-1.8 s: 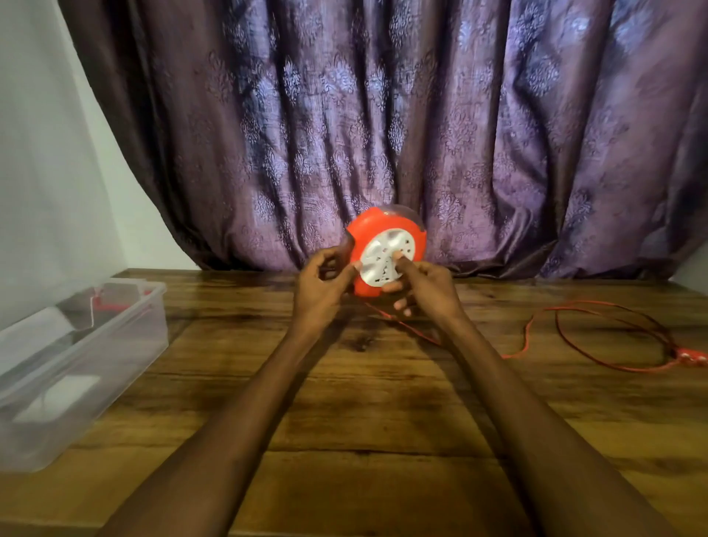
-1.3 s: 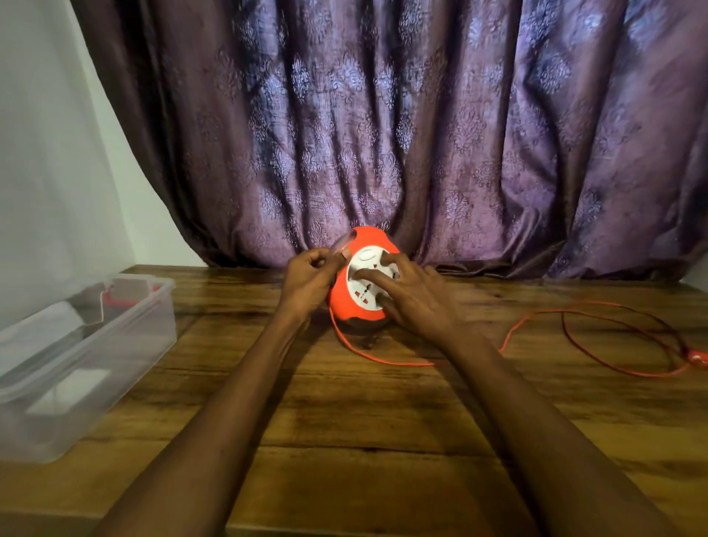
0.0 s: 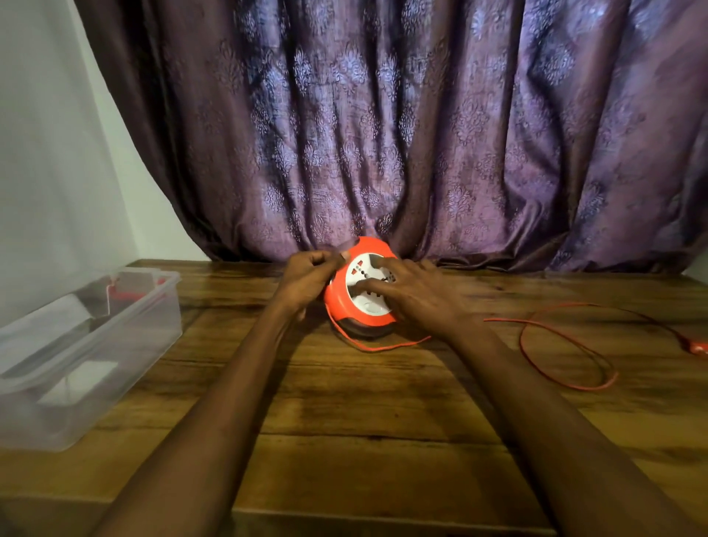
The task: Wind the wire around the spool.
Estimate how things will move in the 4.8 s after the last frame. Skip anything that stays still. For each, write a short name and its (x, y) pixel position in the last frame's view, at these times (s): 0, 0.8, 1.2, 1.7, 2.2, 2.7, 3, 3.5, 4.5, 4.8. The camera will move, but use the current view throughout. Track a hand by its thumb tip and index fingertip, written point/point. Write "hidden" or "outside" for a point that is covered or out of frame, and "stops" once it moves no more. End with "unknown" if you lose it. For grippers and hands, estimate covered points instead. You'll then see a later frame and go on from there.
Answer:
orange and white extension cord spool: (364, 287) (377, 269) (363, 282) (386, 279) (382, 267) (355, 295) (369, 283) (393, 273) stops
left hand: (347, 254)/(346, 268) (351, 258)/(349, 257) (345, 251)/(347, 257) (370, 271)/(361, 265) (359, 261)/(349, 260) (342, 262)/(346, 268) (356, 260)/(349, 259) (370, 269)/(360, 260) (377, 274)/(367, 263) (367, 262)/(361, 260)
right hand: (394, 314)/(359, 286) (398, 281)/(401, 268) (386, 302)/(358, 275) (376, 287)/(395, 262) (388, 273)/(398, 268) (384, 309)/(350, 294) (379, 305)/(366, 269) (406, 259)/(407, 284) (385, 269)/(403, 272) (410, 261)/(416, 283)

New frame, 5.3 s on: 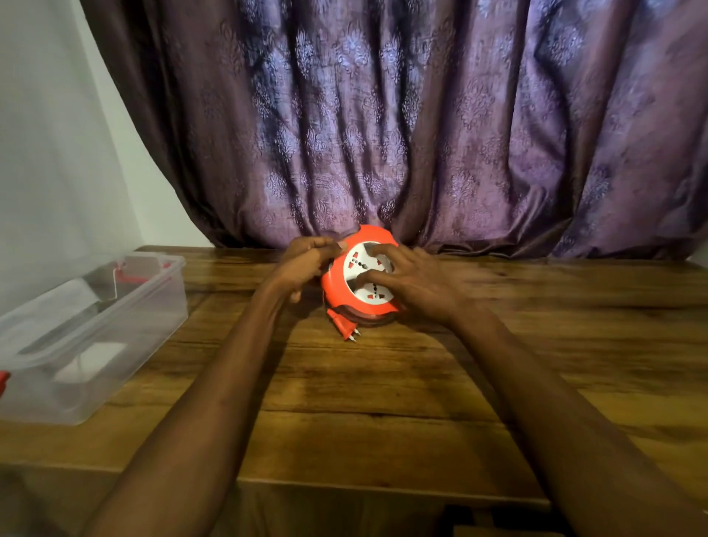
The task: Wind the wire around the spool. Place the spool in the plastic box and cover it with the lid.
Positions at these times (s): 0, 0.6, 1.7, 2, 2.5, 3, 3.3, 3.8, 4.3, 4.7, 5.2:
orange and white extension cord spool: (364, 275) (376, 270) (371, 268) (383, 283) (365, 275) (269, 256) (239, 254) (289, 192) (367, 241) (348, 271) (350, 298)
clear plastic box with red latches: (94, 332) (94, 332) (94, 332) (94, 332) (94, 332) (94, 332) (81, 336) (247, 317) (336, 311) (345, 312) (343, 314)
left hand: (349, 247)/(351, 251) (356, 246)/(358, 253) (341, 247)/(346, 252) (355, 256)/(358, 263) (280, 246)/(288, 245) (35, 340)/outside (65, 358)/(25, 336) (207, 330)/(179, 310) (293, 302)/(254, 256) (300, 300)/(264, 250) (298, 301)/(266, 253)
right hand: (400, 307)/(359, 281) (383, 293)/(373, 257) (410, 262)/(415, 243) (398, 264)/(396, 260) (395, 256)/(388, 277) (302, 257)/(296, 261) (272, 255)/(272, 261) (326, 198)/(336, 202) (402, 223)/(410, 227) (376, 247)/(383, 254) (392, 279)/(390, 280)

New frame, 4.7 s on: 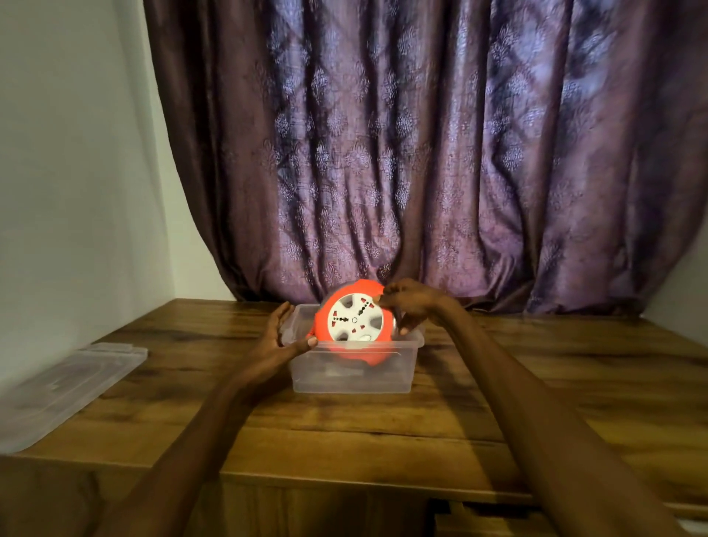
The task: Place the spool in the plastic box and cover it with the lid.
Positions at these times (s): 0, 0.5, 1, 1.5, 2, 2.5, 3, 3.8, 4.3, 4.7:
orange and white extension cord spool: (355, 320) (356, 342) (353, 348) stops
clear plastic lid: (61, 390) (61, 390) (61, 390) (31, 400) (170, 307) (327, 288) (353, 251) (348, 320) stops
left hand: (319, 341)/(290, 304) (317, 342)/(292, 306) (262, 329)/(256, 319) (100, 400)/(76, 401) (166, 349)/(168, 334) (296, 310)/(283, 275) (271, 264)/(269, 244) (292, 317)/(299, 323) (289, 317)/(299, 320) (285, 325)/(296, 316)
right hand: (376, 302)/(381, 307) (388, 327)/(387, 328) (351, 292)/(344, 288) (246, 359)/(240, 343) (305, 308)/(296, 270) (398, 292)/(389, 267) (414, 263)/(428, 255) (422, 318)/(418, 330) (419, 320)/(410, 325) (420, 328)/(410, 322)

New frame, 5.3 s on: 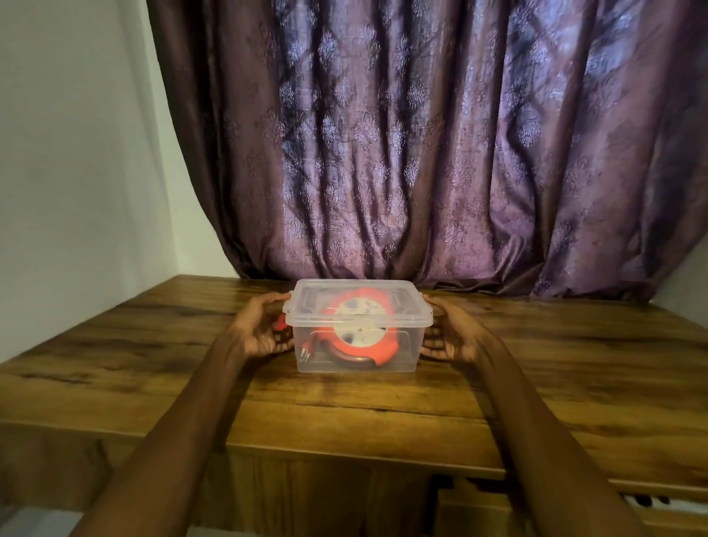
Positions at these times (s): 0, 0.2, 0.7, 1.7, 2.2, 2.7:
orange and white extension cord spool: (360, 326) (360, 326) (360, 324) (307, 319) (177, 318) (81, 310)
clear plastic box with red latches: (358, 337) (359, 336) (358, 337) (290, 338) (157, 334) (57, 324)
clear plastic lid: (358, 301) (359, 300) (359, 299) (291, 301) (162, 301) (66, 295)
left hand: (292, 299)/(293, 310) (296, 300)/(301, 298) (306, 308)/(310, 294) (273, 331)/(265, 318) (169, 336)/(155, 326) (59, 323)/(46, 318)
right hand: (420, 298)/(416, 321) (421, 299)/(418, 307) (409, 311)/(407, 295) (350, 296)/(360, 286) (218, 295)/(230, 277) (119, 288)/(145, 272)

